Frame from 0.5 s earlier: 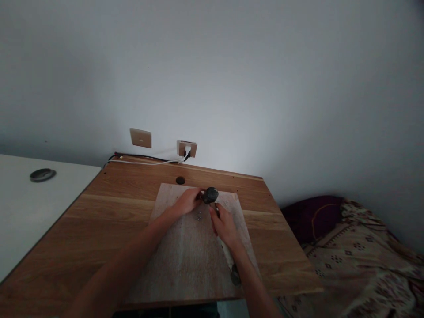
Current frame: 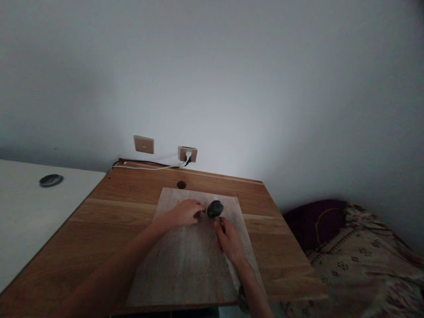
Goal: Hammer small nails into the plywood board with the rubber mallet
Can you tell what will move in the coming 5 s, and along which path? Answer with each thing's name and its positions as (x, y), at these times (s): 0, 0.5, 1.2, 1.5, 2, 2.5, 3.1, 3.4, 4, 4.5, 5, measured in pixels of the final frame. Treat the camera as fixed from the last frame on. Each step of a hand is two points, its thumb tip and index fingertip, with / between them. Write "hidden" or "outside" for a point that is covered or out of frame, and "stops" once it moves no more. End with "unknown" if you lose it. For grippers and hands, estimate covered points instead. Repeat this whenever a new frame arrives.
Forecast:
rubber mallet with white handle: (224, 240) (224, 241) (223, 241) (224, 241) (215, 223) (215, 225) (227, 244) (222, 242) (217, 238) (206, 227) (209, 230)
left hand: (196, 218)/(201, 218) (195, 211)/(200, 212) (195, 203)/(198, 204) (196, 204)/(198, 204) (193, 205)/(200, 194) (190, 204)/(196, 195) (200, 219)/(203, 220) (186, 199)/(191, 198) (189, 204)/(193, 202) (186, 205)/(192, 194) (182, 226)/(189, 226)
right hand: (215, 222)/(213, 226) (215, 222)/(213, 225) (216, 223)/(213, 226) (216, 222)/(214, 226) (205, 206)/(205, 211) (204, 208)/(203, 212) (218, 222)/(217, 228) (214, 222)/(213, 229) (208, 217)/(208, 224) (196, 210)/(196, 215) (200, 213)/(200, 218)

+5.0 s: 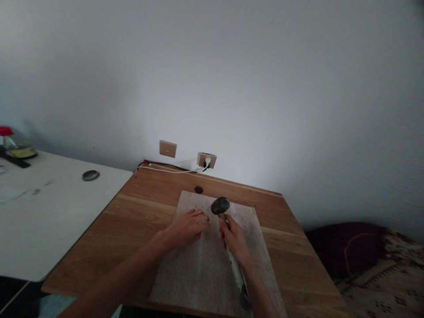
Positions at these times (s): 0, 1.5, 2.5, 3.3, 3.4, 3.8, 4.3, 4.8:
rubber mallet with white handle: (228, 238) (226, 251) (221, 230) (222, 231) (220, 231) (218, 232) (222, 241) (223, 249)
left hand: (200, 230)/(207, 231) (202, 207)/(203, 206) (201, 208)/(206, 200) (203, 208)/(207, 200) (202, 209)/(208, 200) (200, 209)/(207, 196) (195, 235)/(199, 239) (197, 204)/(201, 204)
right hand: (219, 219)/(218, 225) (217, 231)/(215, 236) (211, 210)/(210, 215) (213, 210)/(212, 217) (212, 210)/(211, 216) (210, 214)/(209, 218) (213, 220)/(211, 226) (215, 228)/(212, 232)

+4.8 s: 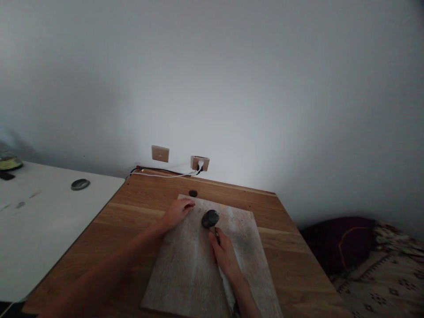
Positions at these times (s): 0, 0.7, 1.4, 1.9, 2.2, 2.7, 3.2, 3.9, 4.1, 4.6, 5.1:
rubber mallet with white handle: (219, 252) (219, 252) (207, 234) (223, 253) (226, 234) stops
plywood board: (212, 254) (212, 254) (212, 254) (212, 254) (212, 254) (239, 258) (270, 260) (202, 241) stops
left hand: (191, 207)/(195, 207) (193, 210)/(196, 210) (188, 210)/(195, 201) (193, 207)/(195, 200) (180, 215)/(178, 211) (210, 262)/(209, 241) (248, 283)/(248, 251) (162, 252)/(176, 243) (171, 265)/(185, 253) (179, 229)/(179, 220) (183, 199)/(185, 198)
right hand: (209, 230)/(207, 235) (209, 231)/(206, 236) (198, 213)/(197, 218) (229, 238)/(223, 242) (237, 254)/(232, 258) (275, 278)/(274, 262) (337, 300)/(337, 282) (260, 291)/(260, 268) (261, 281)/(260, 264) (253, 220)/(250, 222) (233, 198)/(230, 201)

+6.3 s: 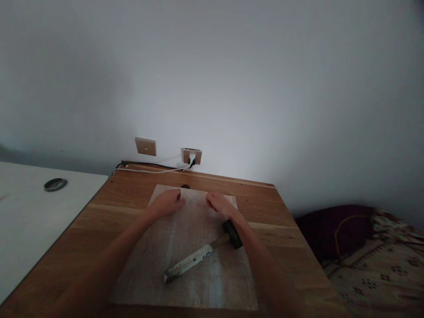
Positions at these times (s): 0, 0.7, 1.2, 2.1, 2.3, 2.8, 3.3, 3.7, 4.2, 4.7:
bunch of small nails: hidden hidden hidden hidden (187, 205) (175, 215) (163, 225) (167, 227) (195, 236) (168, 229)
left hand: (183, 200)/(179, 202) (185, 197)/(181, 204) (188, 183)/(187, 193) (189, 187)/(188, 193) (187, 196)/(190, 195) (173, 210)/(174, 198) (166, 219)/(171, 205) (170, 216)/(173, 204) (189, 220)/(192, 213) (149, 252)/(153, 245)
right hand: (207, 197)/(209, 205) (207, 196)/(208, 204) (197, 195)/(205, 204) (224, 190)/(224, 200) (192, 193)/(192, 203) (161, 223)/(156, 221) (188, 203)/(189, 202) (185, 209)/(186, 203) (201, 217)/(190, 223) (196, 222)/(193, 224)

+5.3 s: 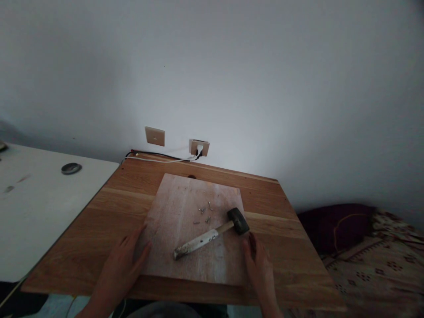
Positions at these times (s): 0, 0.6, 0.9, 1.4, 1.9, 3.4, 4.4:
rubber mallet with white handle: (217, 232) (217, 232) (217, 232) (217, 232) (217, 232) (255, 247) (251, 247)
plywood board: (197, 224) (153, 220) (129, 217) (141, 220) (199, 234) (202, 236) (202, 236)
left hand: (147, 241)/(145, 227) (94, 225)/(92, 223) (67, 221)/(64, 222) (89, 232)/(84, 225) (144, 248)/(146, 238) (204, 203)/(208, 203) (218, 202)/(221, 202)
right hand: (248, 240)/(249, 234) (208, 233)/(207, 224) (184, 232)/(184, 221) (195, 231)/(194, 222) (251, 250)/(252, 241) (250, 248)/(252, 233) (248, 250)/(246, 232)

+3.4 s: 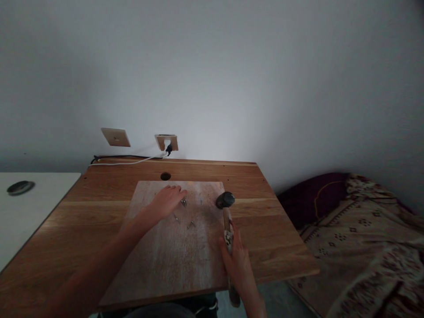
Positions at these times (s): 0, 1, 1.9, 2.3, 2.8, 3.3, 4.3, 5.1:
rubber mallet with white handle: (228, 234) (222, 236) (229, 234) (229, 233) (228, 219) (223, 219) (227, 230) (218, 218)
left hand: (177, 200)/(182, 199) (191, 196)/(194, 196) (206, 194)/(211, 193) (204, 195)/(210, 194) (208, 194)/(212, 190) (205, 196)/(211, 186) (196, 194)/(197, 197) (198, 195)/(203, 187)
right hand: (223, 237)/(227, 221) (219, 239)/(219, 221) (226, 235)/(224, 225) (224, 230)/(223, 221) (222, 216)/(220, 211) (217, 213)/(216, 208) (222, 223)/(221, 217) (213, 214)/(212, 210)

